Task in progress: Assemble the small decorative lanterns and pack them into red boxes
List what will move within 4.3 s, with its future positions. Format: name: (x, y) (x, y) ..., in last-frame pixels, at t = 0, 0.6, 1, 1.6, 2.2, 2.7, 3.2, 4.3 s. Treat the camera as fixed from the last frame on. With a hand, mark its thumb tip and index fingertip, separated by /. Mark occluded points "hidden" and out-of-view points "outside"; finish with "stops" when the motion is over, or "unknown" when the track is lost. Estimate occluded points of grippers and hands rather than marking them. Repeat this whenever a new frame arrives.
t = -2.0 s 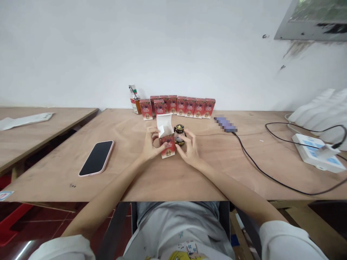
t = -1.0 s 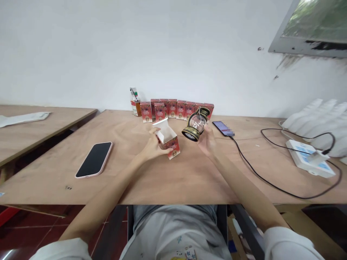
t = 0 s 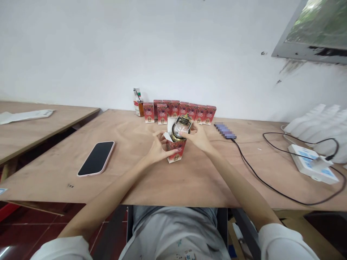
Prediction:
black and gold lantern: (182, 128) (174, 133) (177, 136) (176, 141) hidden hidden hidden hidden
red lantern box: (175, 149) (175, 149) (175, 150) (174, 150) (175, 152) (175, 151) (176, 144) (179, 128)
left hand: (178, 150)/(165, 135) (176, 152)/(163, 132) (174, 151)/(171, 131) (174, 152)/(173, 139) (174, 154)/(173, 136) (175, 151)/(166, 133) (177, 154)/(176, 144) (178, 137)/(174, 132)
right hand: (179, 132)/(183, 124) (174, 144)/(175, 133) (174, 141)/(174, 139) (182, 134)/(184, 125) (178, 140)/(176, 133) (181, 139)/(172, 137) (174, 152)/(183, 131) (178, 143)/(182, 136)

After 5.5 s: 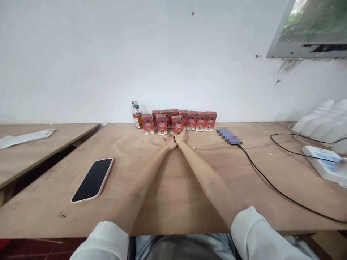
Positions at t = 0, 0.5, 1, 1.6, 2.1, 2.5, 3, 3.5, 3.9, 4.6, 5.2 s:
red lantern box: (178, 124) (174, 123) (179, 128) (200, 134) (235, 103) (243, 108) (227, 117) (223, 120) (219, 112) (240, 110) (227, 116)
red lantern box: (162, 124) (161, 123) (169, 127) (188, 128) (222, 99) (232, 104) (220, 116) stops
red lantern box: (148, 124) (148, 124) (148, 124) (148, 124) (148, 124) (148, 124) (147, 123) (150, 118) (190, 100) (149, 118) (148, 121)
left hand: (177, 140)/(175, 134) (164, 127)/(155, 125) (166, 126)/(165, 125) (181, 132)/(179, 128) (175, 133)/(174, 132) (155, 127)/(151, 116) (147, 125)/(146, 117) (150, 119)/(149, 111) (191, 102)/(191, 90) (154, 117)/(154, 105) (151, 123)/(152, 114)
right hand: (173, 132)/(183, 128) (167, 130)/(178, 125) (176, 131)/(181, 116) (180, 131)/(186, 122) (224, 99)/(226, 93) (231, 102)/(235, 97) (218, 116)/(220, 112) (212, 118)/(213, 114) (209, 108)/(209, 97) (241, 113)/(243, 104) (229, 119)/(225, 113)

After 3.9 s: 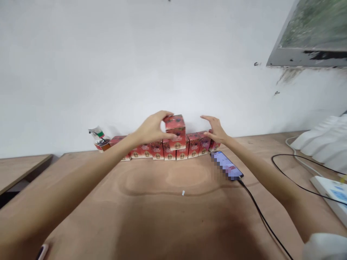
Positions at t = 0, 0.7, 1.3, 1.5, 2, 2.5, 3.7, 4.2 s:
red lantern box: (215, 141) (237, 131) (222, 138) (220, 137) stops
red lantern box: (175, 132) (121, 148) (120, 150) (120, 150) (117, 151) (113, 153) (96, 180) (105, 178)
red lantern box: (120, 147) (120, 147) (120, 147) (120, 147) (128, 147) (127, 149) (117, 167) (125, 164)
red lantern box: (134, 149) (134, 149) (134, 149) (134, 149) (134, 149) (134, 149) (135, 159) (141, 157)
red lantern box: (144, 149) (144, 149) (144, 149) (144, 149) (144, 149) (154, 151) (151, 161) (155, 158)
red lantern box: (157, 149) (157, 149) (157, 149) (157, 149) (157, 149) (167, 151) (167, 151) (169, 148)
left hand: (177, 137)/(175, 115) (129, 146)/(129, 127) (126, 153)/(128, 137) (126, 153)/(129, 137) (131, 151)/(131, 135) (131, 153)/(127, 138) (120, 171)/(116, 153) (126, 166)/(121, 152)
right hand: (202, 135)/(200, 118) (240, 135)/(239, 122) (224, 140)/(219, 131) (222, 140)/(217, 130) (198, 123)/(204, 109) (143, 152)/(144, 134) (140, 164)/(138, 147) (144, 158)/(142, 143)

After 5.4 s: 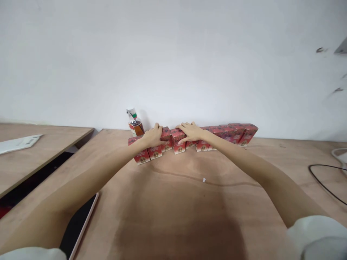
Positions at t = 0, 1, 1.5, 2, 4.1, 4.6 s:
red lantern box: (248, 134) (248, 134) (248, 134) (249, 133) (216, 133) (216, 133)
red lantern box: (237, 134) (237, 134) (237, 134) (238, 133) (203, 131) (203, 131)
red lantern box: (140, 151) (140, 151) (151, 151) (158, 150) hidden (160, 145)
red lantern box: (155, 148) (174, 157) (172, 157) (172, 157) hidden (176, 146)
red lantern box: (166, 140) (188, 154) (188, 154) (188, 154) (190, 153) (191, 151)
red lantern box: (178, 141) (203, 156) (204, 157) (204, 157) (206, 155) (203, 148)
red lantern box: (190, 141) (216, 159) (219, 158) (219, 158) (221, 156) (217, 148)
left hand: (168, 142)/(163, 128) (193, 161)/(194, 138) unknown
right hand: (178, 142)/(176, 128) (203, 161)/(205, 142) unknown

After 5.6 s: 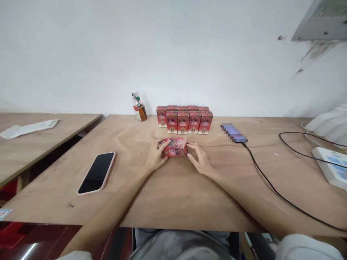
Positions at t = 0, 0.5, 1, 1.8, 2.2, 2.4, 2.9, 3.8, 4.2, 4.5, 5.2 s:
red lantern box: (175, 147) (179, 151) (181, 152) (177, 152) (178, 151) (179, 154) (179, 150) (151, 132) (156, 137) (165, 143) (167, 144)
red lantern: hidden hidden hidden hidden hidden hidden (194, 152) (218, 145) stops
left hand: (167, 154)/(171, 140) (167, 158)/(175, 146) (169, 157)/(176, 147) (169, 157)/(171, 144) (170, 157)/(172, 144) (170, 158)/(174, 146) (168, 155)/(172, 142) (152, 137)/(152, 137) (156, 137)/(167, 140) (174, 148)/(180, 151) (177, 151)/(178, 149)
right hand: (189, 154)/(187, 145) (191, 157)/(188, 146) (193, 157)/(191, 148) (195, 153)/(192, 155) (191, 154)/(191, 148) (193, 153)/(191, 154) (195, 148)/(196, 148) (230, 135)/(229, 138) (222, 140)/(223, 134) (189, 164)/(180, 156) (190, 162)/(182, 155)

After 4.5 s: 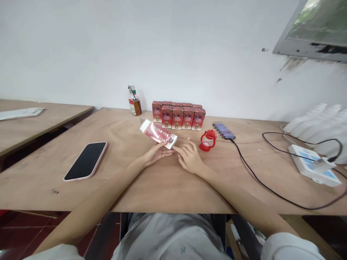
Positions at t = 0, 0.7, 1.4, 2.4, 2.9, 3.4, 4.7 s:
red lantern box: (158, 134) (160, 135) (160, 134) (154, 132) (134, 124) hidden (109, 114)
red lantern: (208, 140) (208, 140) (208, 140) (208, 140) (208, 140) (208, 140) (200, 138)
left hand: (167, 141)/(172, 144) (169, 143)/(171, 143) (167, 140)/(171, 142) (162, 137)/(163, 137) (143, 129)/(144, 128) unknown
right hand: (181, 156)/(172, 147) (182, 154)/(174, 147) (176, 159)/(175, 151) (182, 153)/(186, 135) (183, 154)/(182, 137) (182, 155)/(180, 140) (194, 143)/(198, 134)

